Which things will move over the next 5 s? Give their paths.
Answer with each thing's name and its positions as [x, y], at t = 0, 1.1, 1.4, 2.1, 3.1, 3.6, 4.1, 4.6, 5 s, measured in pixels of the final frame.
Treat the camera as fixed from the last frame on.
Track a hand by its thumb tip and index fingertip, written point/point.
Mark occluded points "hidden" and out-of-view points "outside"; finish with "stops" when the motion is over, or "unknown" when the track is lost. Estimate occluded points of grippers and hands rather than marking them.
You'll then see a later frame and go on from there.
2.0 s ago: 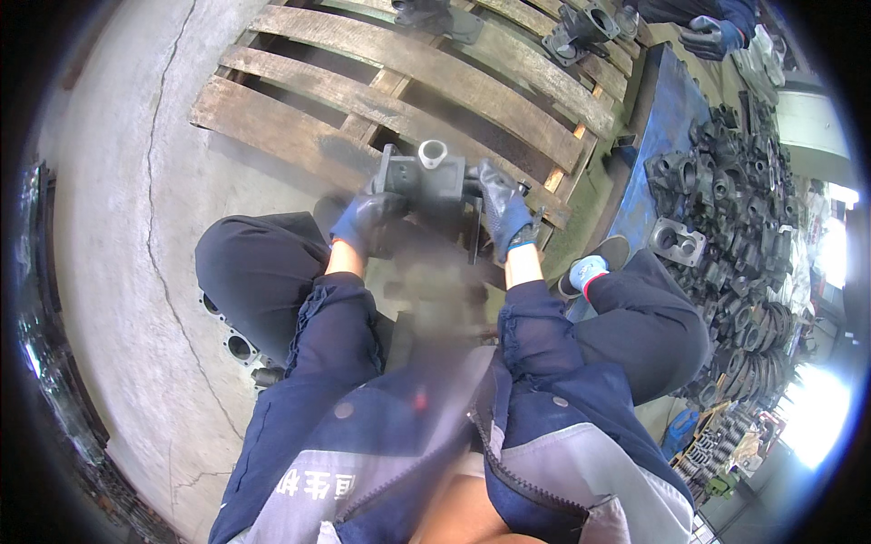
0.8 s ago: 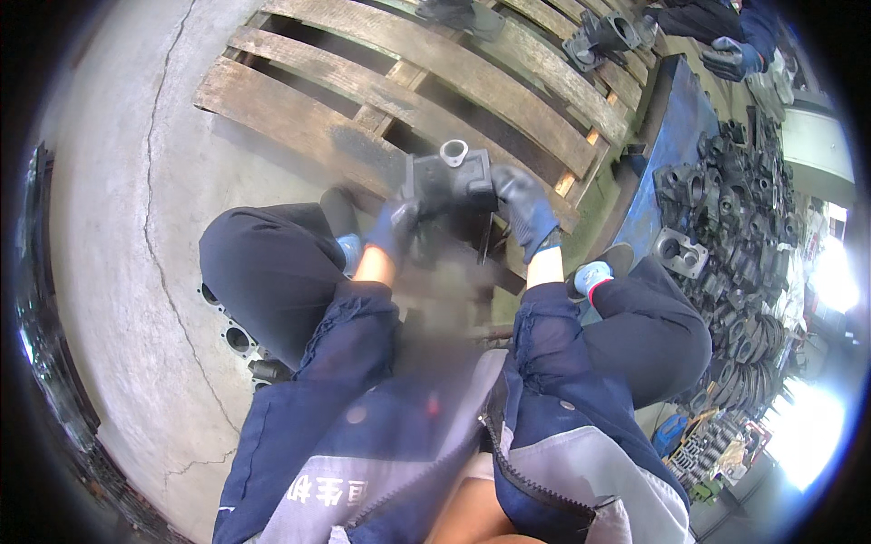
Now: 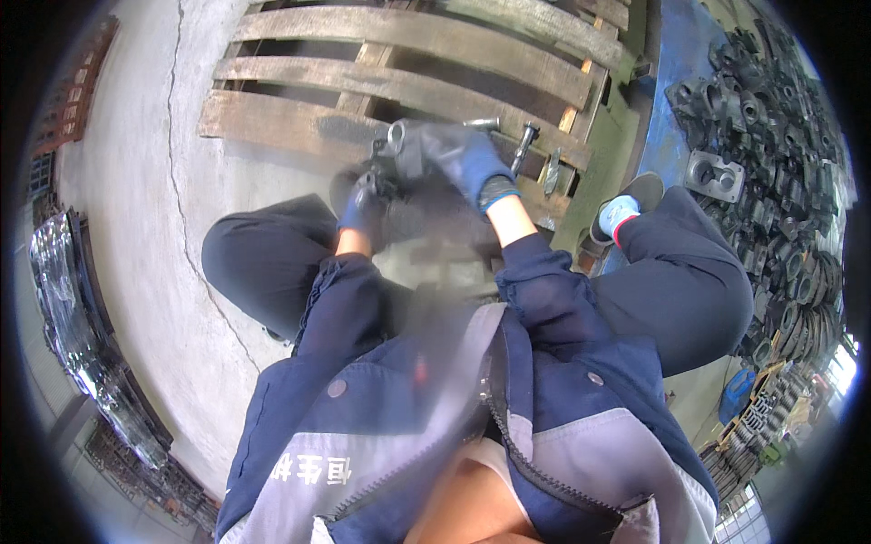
dark cast-iron flanged housing: [406, 163] [429, 70] outside stops
dark cast-iron flanged housing: hidden hidden hidden [726, 181] [688, 237] [680, 256] [608, 94] [406, 138] [422, 150]
left hand: [377, 176]/[383, 168] [279, 21]/outside [272, 32]/[252, 11] [277, 49]/[272, 32] [287, 85]/[286, 72] [345, 42]/[347, 24] [319, 24]/[321, 18] [303, 85]/[300, 75] [384, 165]/[381, 168]
right hand: [428, 137]/[434, 144] [445, 39]/[452, 51] outside [713, 134]/[717, 133] [696, 241]/[695, 248] [702, 245]/[699, 257] [613, 83]/[619, 84] [410, 184]/[417, 173] [465, 142]/[471, 145]

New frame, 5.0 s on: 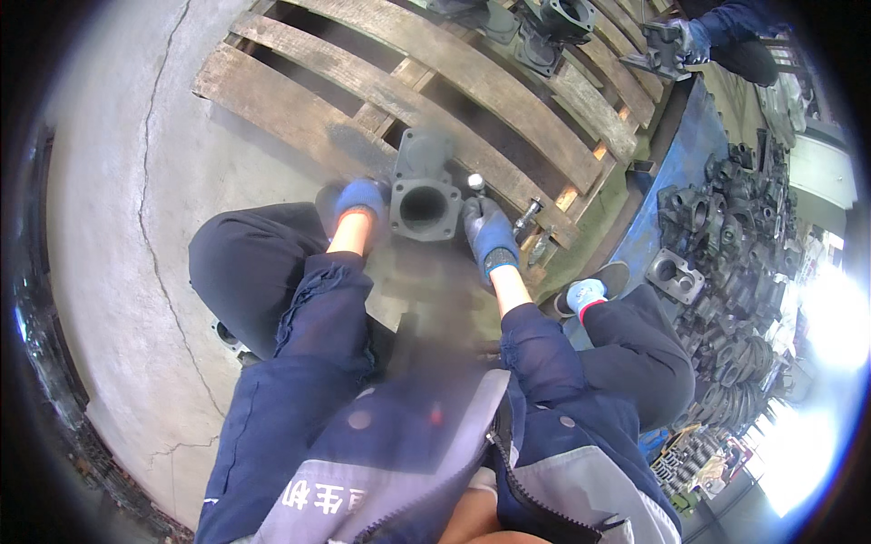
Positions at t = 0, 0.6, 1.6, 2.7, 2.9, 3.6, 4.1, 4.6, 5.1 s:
dark cast-iron flanged housing: [425, 188] [444, 182] [484, 191] [500, 203] [497, 197] [529, 206] [527, 208] [511, 190] [519, 206]
left hand: [384, 193]/[376, 192] [410, 163]/[401, 173] [452, 194]/[436, 189] [455, 188]/[454, 199] [456, 181]/[457, 201] [470, 212]/[469, 210] [463, 210]/[467, 203] [439, 181]/[443, 174] [424, 166]/[447, 170]
right hand: [474, 198]/[476, 200] [484, 190]/[480, 186] [534, 206]/[531, 200] [553, 203]/[541, 211] [536, 208]/[541, 204] [595, 208]/[579, 204] [585, 217]/[572, 209] [574, 215]/[561, 195] [595, 224]/[572, 208]

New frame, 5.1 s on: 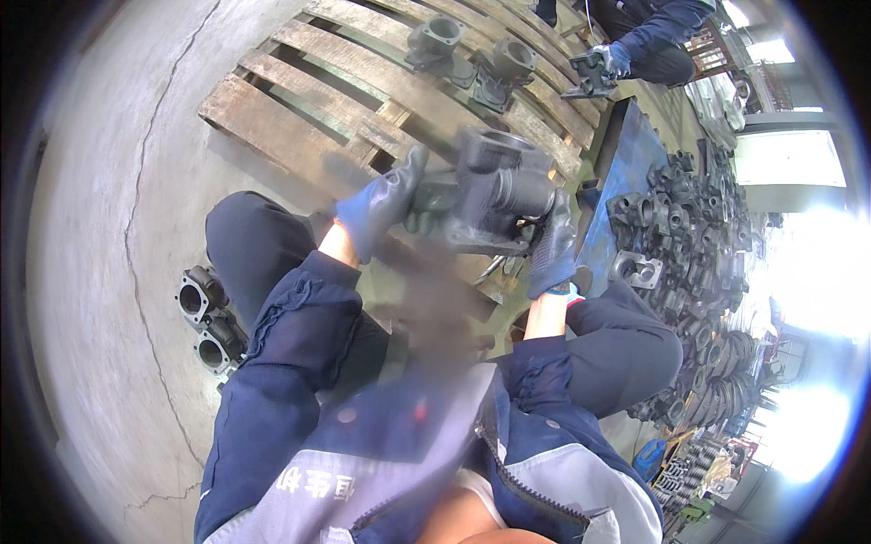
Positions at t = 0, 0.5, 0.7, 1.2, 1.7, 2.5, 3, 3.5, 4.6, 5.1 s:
dark cast-iron flanged housing: [490, 193] [479, 187] [464, 183] [446, 182] [427, 188] [467, 199] [414, 226] [405, 196] [385, 187] [387, 187]
small steel hammer: [491, 268] [491, 268] [491, 268] [491, 268] [491, 268] [491, 268] [491, 268] [491, 268] [441, 234] [443, 234]
left hand: [418, 159]/[430, 175] [397, 184]/[409, 153] [402, 174]/[404, 150] [385, 179]/[398, 166] [417, 192]/[432, 172] [407, 144]/[426, 166] [391, 162]/[404, 188] [392, 223]/[402, 190] [371, 208]/[363, 185] [368, 203]/[362, 181]
right hand: [552, 198]/[532, 196] [563, 203]/[538, 203] [539, 194]/[520, 194] [550, 206]/[509, 187] [474, 226]/[482, 183] [542, 192]/[522, 196] [459, 224]/[454, 229] [447, 207]/[425, 214] [451, 232]/[454, 231] [450, 238]/[455, 239]

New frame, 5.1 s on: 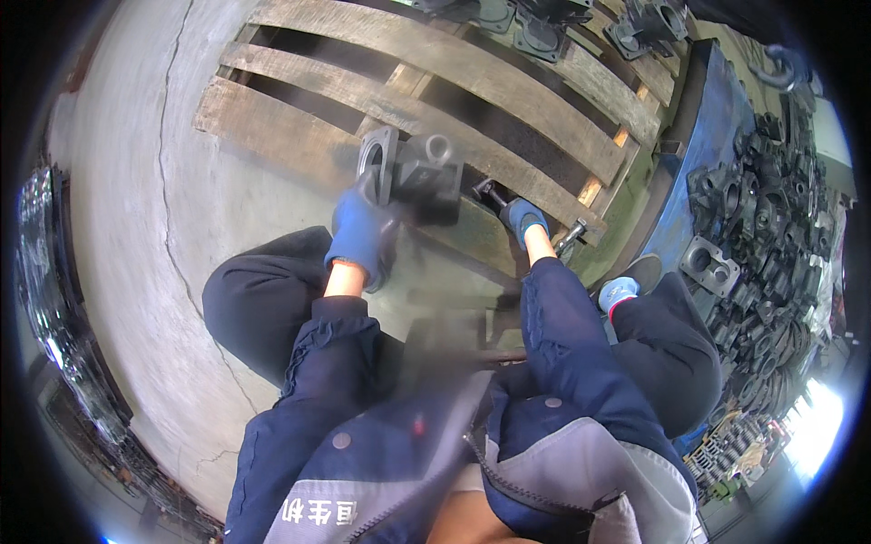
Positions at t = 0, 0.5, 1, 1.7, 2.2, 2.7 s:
dark cast-iron flanged housing: [412, 177] [413, 170] [463, 195] [464, 206] stops
small steel hammer: [497, 199] [488, 188] [561, 205] [499, 211] [501, 209] [528, 193]
left hand: [390, 202]/[382, 174] [398, 192]/[385, 161] [431, 208]/[435, 190] [442, 212]/[447, 185] [441, 213]/[453, 173] [444, 212]/[453, 183]
right hand: [504, 207]/[510, 205] [503, 205]/[503, 204] [551, 244]/[532, 238] [503, 226]/[497, 219] [509, 222]/[496, 227] [520, 224]/[507, 219]

